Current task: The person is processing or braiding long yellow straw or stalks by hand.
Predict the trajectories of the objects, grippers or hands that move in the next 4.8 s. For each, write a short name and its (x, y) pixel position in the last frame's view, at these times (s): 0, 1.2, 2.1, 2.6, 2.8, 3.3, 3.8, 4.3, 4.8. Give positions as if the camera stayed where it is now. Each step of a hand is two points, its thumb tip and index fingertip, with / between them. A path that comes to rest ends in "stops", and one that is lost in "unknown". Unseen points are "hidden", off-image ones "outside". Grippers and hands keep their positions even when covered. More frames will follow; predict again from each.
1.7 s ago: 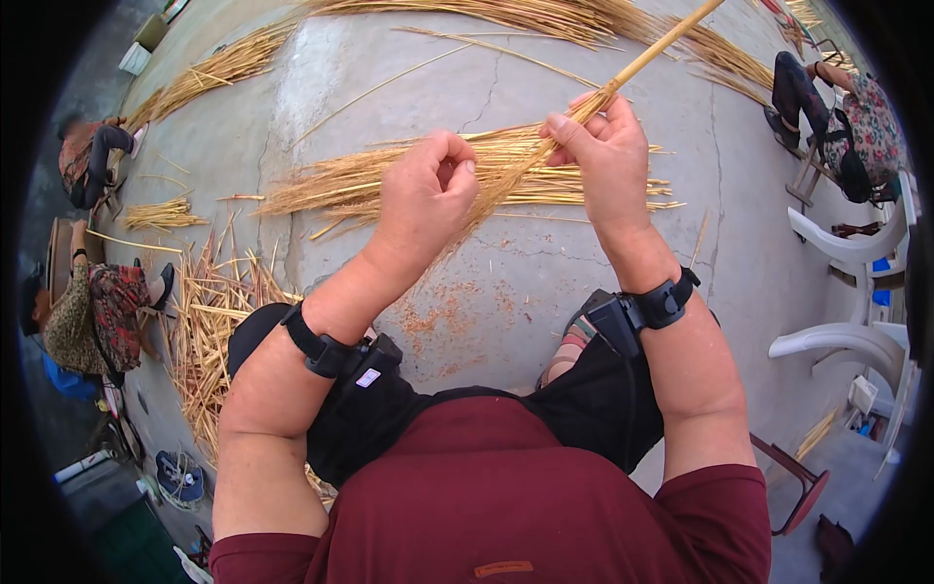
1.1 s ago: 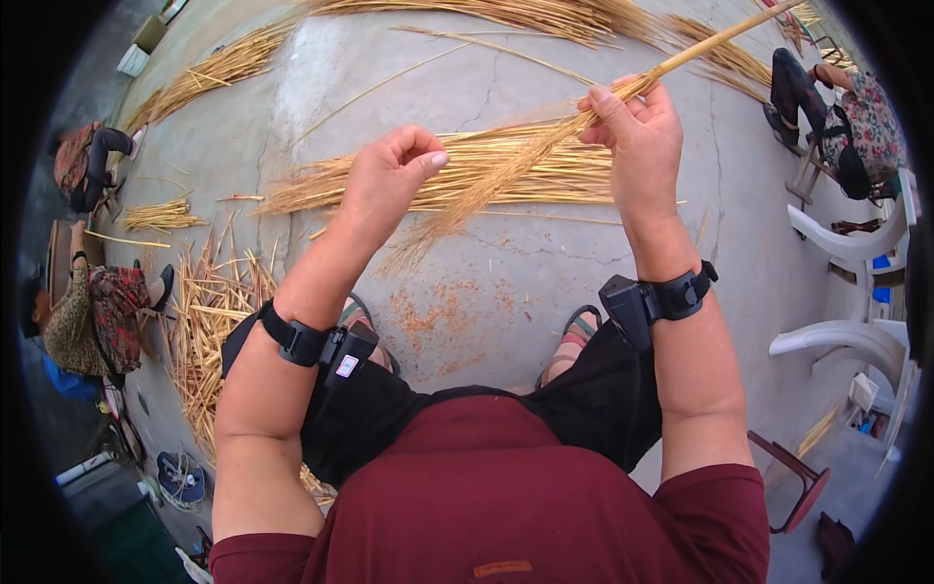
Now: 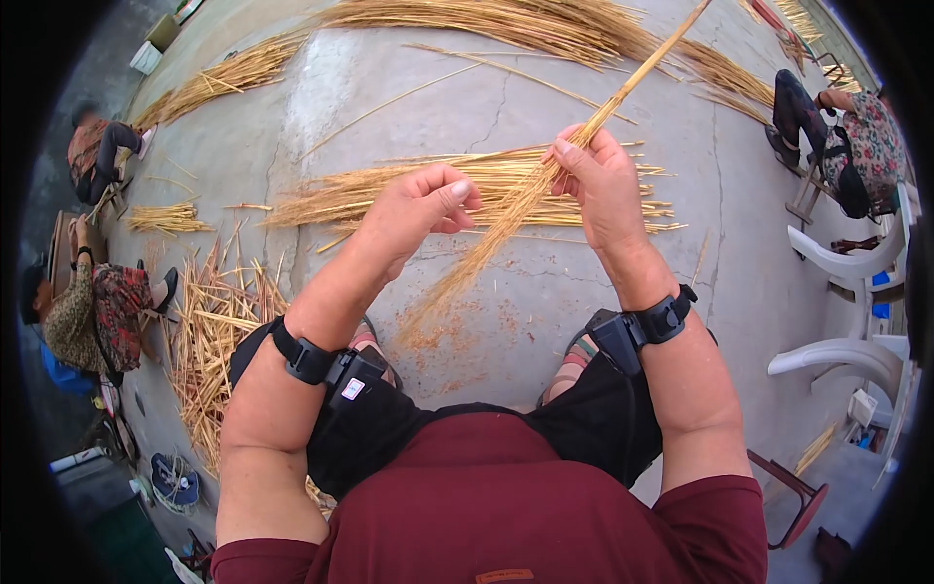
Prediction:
yellow sorghum stalk with tassel: (578, 142) (597, 140) (553, 152) (560, 152) (557, 152) (583, 145) (575, 148) (583, 142) (590, 141)
left hand: (476, 193)/(477, 198) (441, 196)/(436, 200) (512, 214)/(510, 214) (487, 202)/(488, 202) (477, 193)/(475, 195) (438, 172)/(436, 179) (505, 205)/(510, 200) (465, 186)/(455, 194) (522, 226)/(528, 228)
right hand: (562, 142)/(561, 138) (580, 135)/(580, 131) (540, 152)/(541, 132) (543, 154)/(552, 139) (535, 157)/(548, 142) (566, 146)/(578, 129) (557, 148)/(567, 130) (565, 143)/(579, 129) (574, 139)/(589, 126)

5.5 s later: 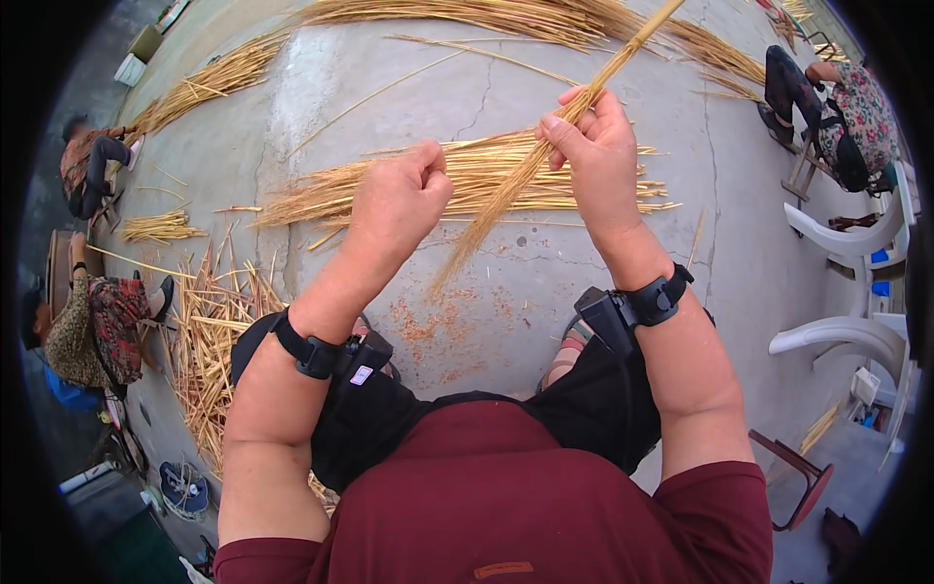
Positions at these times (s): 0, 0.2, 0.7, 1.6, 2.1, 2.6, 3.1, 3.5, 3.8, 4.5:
yellow sorghum stalk with tassel: (566, 118) (580, 114) (512, 155) (515, 152) (523, 146) (527, 142) (544, 132) (563, 134) (550, 137) (528, 147)
left hand: (439, 177)/(437, 178) (443, 178)/(429, 176) (484, 208)/(480, 203) (458, 198)/(460, 215) (461, 226)/(466, 223) (457, 227)/(461, 224) (437, 224)/(432, 231) (431, 189)/(438, 180) (485, 223)/(477, 206) (469, 212)/(469, 210)
right hand: (547, 116)/(564, 104) (560, 109)/(578, 99) (491, 158)/(498, 166) (493, 171)/(495, 172) (502, 153)/(506, 160) (505, 149)/(510, 152) (523, 135)/(524, 137) (544, 130)/(544, 131) (530, 140)/(532, 140) (509, 154)/(512, 151)

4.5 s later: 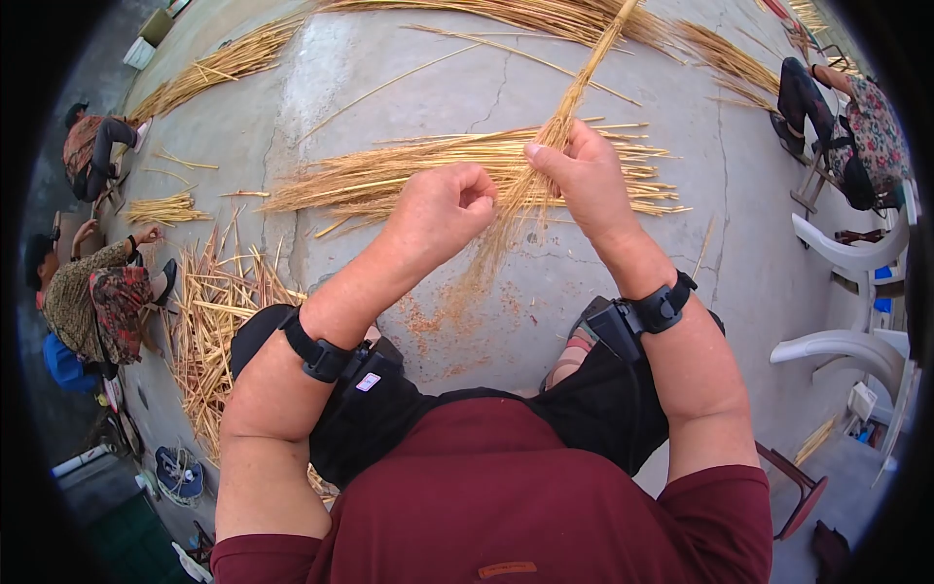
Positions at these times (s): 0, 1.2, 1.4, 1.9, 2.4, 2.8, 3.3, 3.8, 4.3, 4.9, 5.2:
yellow sorghum stalk with tassel: (550, 139) (540, 140) (541, 142) (609, 120) (591, 113) (553, 100) (553, 105) (611, 108) (616, 113) (609, 117) (598, 122)
left hand: (486, 202)/(485, 200) (471, 201)/(471, 202) (464, 190)/(461, 193) (442, 178)/(436, 185) (488, 213)/(481, 194) (482, 212)/(456, 186) (458, 211)/(450, 175) (497, 183)/(504, 167) (506, 176)/(510, 171) (502, 172)/(505, 169) (479, 170)/(483, 166)
right hand: (530, 145)/(533, 142) (520, 152)/(524, 146) (519, 151)/(523, 146) (590, 116)/(590, 116) (568, 116)/(571, 113) (526, 102)/(530, 102) (523, 105)/(534, 104) (579, 110)/(586, 111) (592, 111)/(598, 109) (584, 116)/(587, 116) (567, 125)/(575, 123)

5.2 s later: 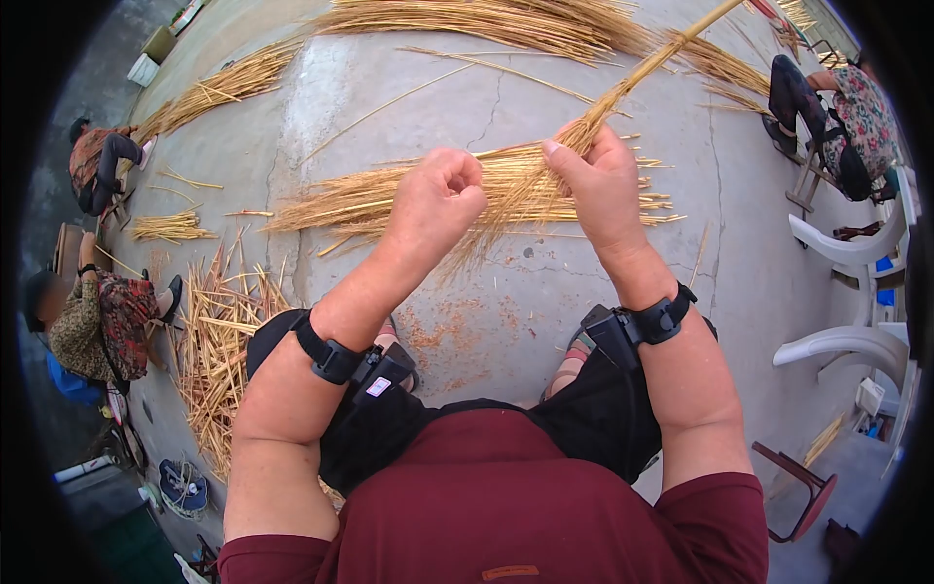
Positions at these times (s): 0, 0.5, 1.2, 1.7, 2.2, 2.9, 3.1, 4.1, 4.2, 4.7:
yellow sorghum stalk with tassel: (576, 139) (592, 125) (571, 130) (609, 117) (580, 128) (566, 135) (600, 121) stops
left hand: (469, 190)/(473, 186) (420, 146)/(422, 155) (484, 193)/(485, 181) (461, 167)/(459, 158) (486, 185)/(487, 176) (428, 151)/(421, 151) (391, 139)/(384, 148) (472, 213)/(478, 199) (477, 205)/(488, 193) (474, 204)/(490, 211)
right hand: (547, 144)/(555, 141) (566, 124)/(572, 126) (543, 133)/(550, 132) (588, 112)/(589, 114) (554, 128)/(561, 128) (539, 139)/(545, 139) (578, 119)/(582, 119) (574, 129)/(573, 120) (576, 128)/(576, 119) (582, 129)/(584, 120)

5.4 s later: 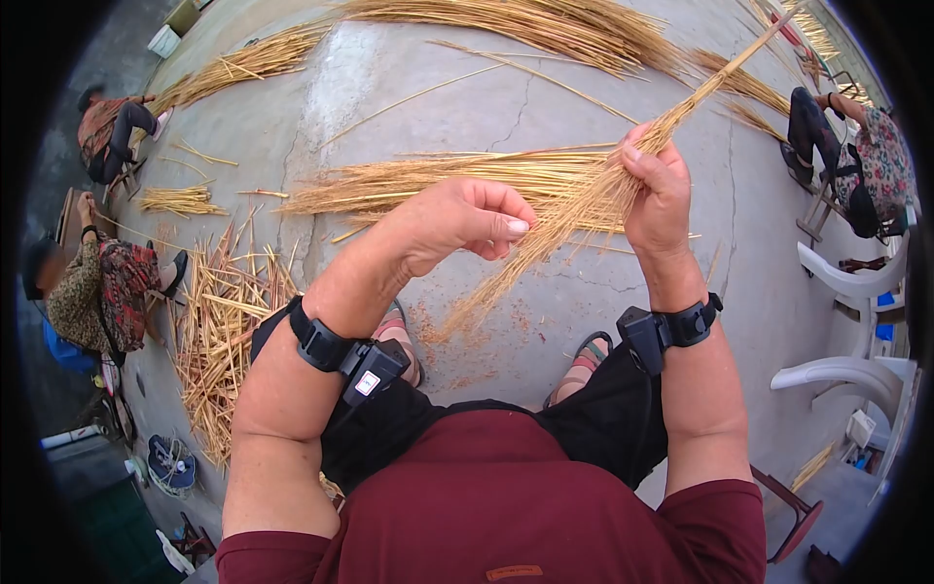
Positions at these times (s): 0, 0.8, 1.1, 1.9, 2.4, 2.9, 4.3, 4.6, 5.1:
yellow sorghum stalk with tassel: (647, 145) (619, 161) (652, 148) (608, 154) (607, 155) (624, 152) (620, 152) (609, 156) (624, 158)
left hand: (526, 228)/(531, 226) (460, 179)/(456, 180) (462, 164)/(457, 165) (519, 211)/(520, 219) (517, 207)/(522, 223) (506, 217)/(512, 216) (502, 229)/(502, 230) (480, 207)/(478, 213) (422, 156)/(419, 156)
right hand: (631, 150)/(633, 137) (595, 168)/(599, 162) (635, 148)/(637, 144) (592, 153)/(588, 150) (589, 158)/(587, 154) (610, 150)/(609, 147) (604, 150)/(604, 146) (587, 160)/(588, 156) (595, 163)/(597, 154)

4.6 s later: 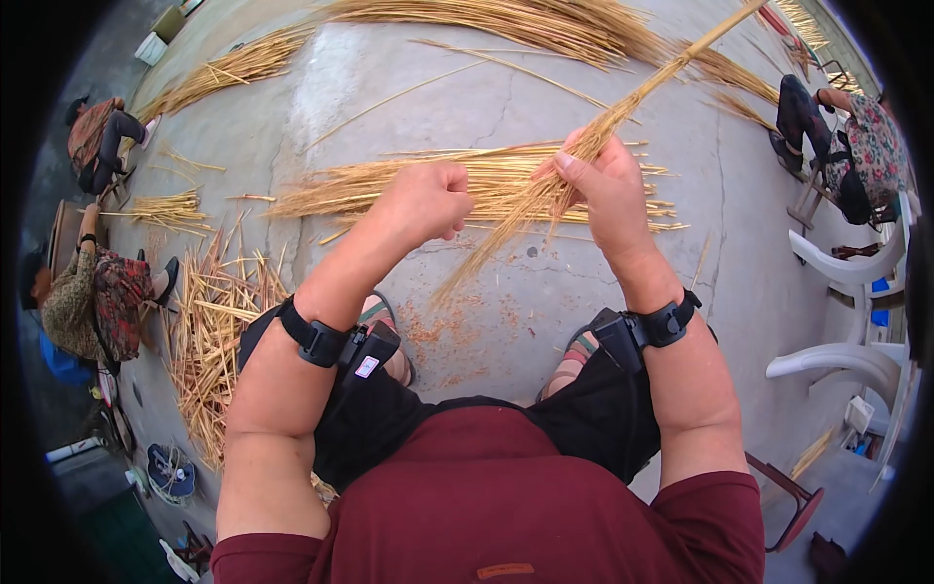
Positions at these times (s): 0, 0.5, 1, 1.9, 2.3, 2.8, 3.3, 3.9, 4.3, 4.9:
yellow sorghum stalk with tassel: (584, 147) (598, 149) (621, 157) (576, 144) (568, 153) (558, 164) (551, 170) (561, 159) (586, 154) (598, 128)
left hand: (457, 204)/(455, 211) (398, 156)/(396, 156) (508, 204)/(516, 196) (502, 194)/(513, 209) (499, 193)/(506, 194) (516, 211)/(521, 208) (510, 212)/(511, 215) (466, 196)/(464, 199) (456, 147)/(455, 148) (560, 275)/(560, 268)
right hand: (562, 153)/(563, 149) (568, 155)/(570, 146) (614, 173)/(615, 150) (552, 153)/(560, 145) (547, 165)/(550, 155) (540, 183)/(540, 167) (543, 189)/(537, 170) (547, 177)/(543, 164) (564, 162)/(567, 153) (580, 124)/(585, 125)

